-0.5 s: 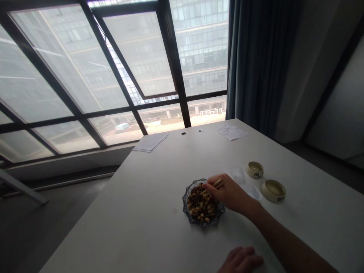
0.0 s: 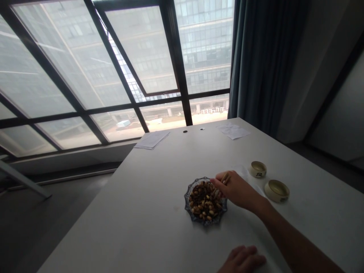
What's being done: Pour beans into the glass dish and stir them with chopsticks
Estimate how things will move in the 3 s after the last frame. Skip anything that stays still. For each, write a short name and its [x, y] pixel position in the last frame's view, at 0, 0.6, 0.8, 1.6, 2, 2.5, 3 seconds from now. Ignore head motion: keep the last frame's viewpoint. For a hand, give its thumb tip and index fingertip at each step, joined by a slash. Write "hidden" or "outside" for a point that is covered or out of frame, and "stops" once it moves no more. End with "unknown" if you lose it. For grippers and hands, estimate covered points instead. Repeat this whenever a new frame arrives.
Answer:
pair of wooden chopsticks: [221, 187] [218, 187] [215, 188] [221, 187] [214, 189] [227, 182] [210, 200]
left hand: outside/[265, 269] outside stops
right hand: [211, 179]/[221, 192] [209, 182]/[225, 191] [206, 184]/[219, 196] [210, 177]/[222, 192] [206, 182]/[214, 196] [216, 173]/[224, 188] [202, 196]/[209, 207]

